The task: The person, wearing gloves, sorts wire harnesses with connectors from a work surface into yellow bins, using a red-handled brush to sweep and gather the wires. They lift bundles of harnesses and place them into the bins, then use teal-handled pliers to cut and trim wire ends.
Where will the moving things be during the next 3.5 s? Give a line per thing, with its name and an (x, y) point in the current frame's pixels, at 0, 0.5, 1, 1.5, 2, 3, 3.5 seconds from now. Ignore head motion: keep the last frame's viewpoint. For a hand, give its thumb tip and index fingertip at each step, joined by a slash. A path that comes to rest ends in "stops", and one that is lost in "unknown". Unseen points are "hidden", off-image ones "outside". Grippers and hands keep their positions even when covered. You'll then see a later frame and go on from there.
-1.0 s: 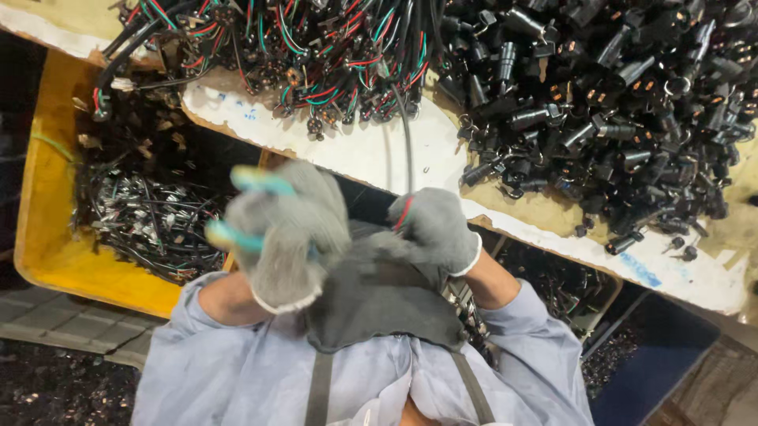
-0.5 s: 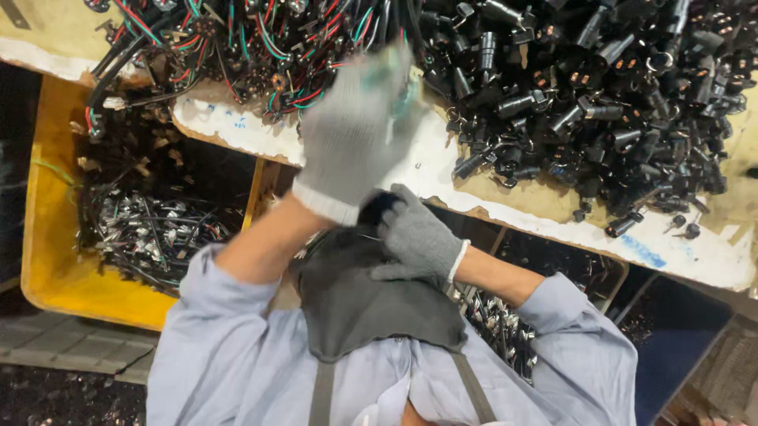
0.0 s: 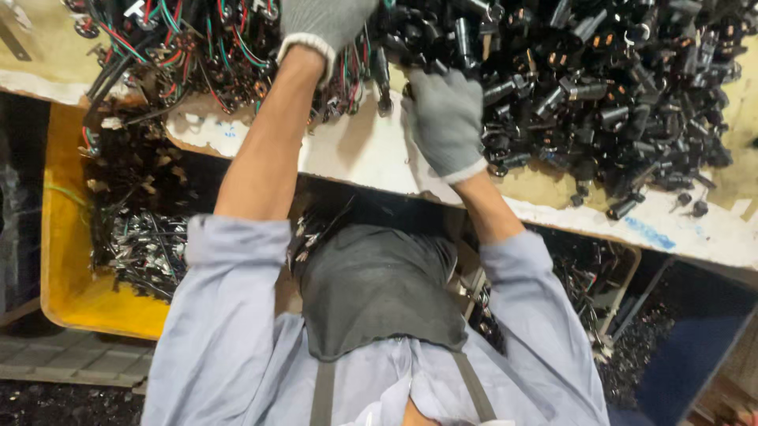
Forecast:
teal-handled pliers: (358, 69) (343, 54) (376, 148) (347, 185) (296, 250) (352, 154) (350, 159)
black wire harness with colored leads: hidden (391, 91) (397, 101) (403, 150) (367, 167) hidden hidden
black cylindrical ignition switch: hidden hidden (449, 184) (411, 218) hidden hidden hidden
black cylindrical ignition switch: hidden hidden hidden hidden hidden (457, 161) (436, 187)
left hand: outside/(351, 13) (360, 76)/(355, 53) (383, 177)/(373, 149) (379, 205)/(386, 180) (369, 283)/(374, 262) (359, 173)/(358, 159) (366, 162)/(365, 146)
right hand: (412, 97)/(416, 93) (473, 166)/(462, 168) (426, 180)/(433, 164) (384, 243)/(396, 195) (367, 257)/(371, 244) (455, 196)/(439, 175) (406, 196)/(418, 166)

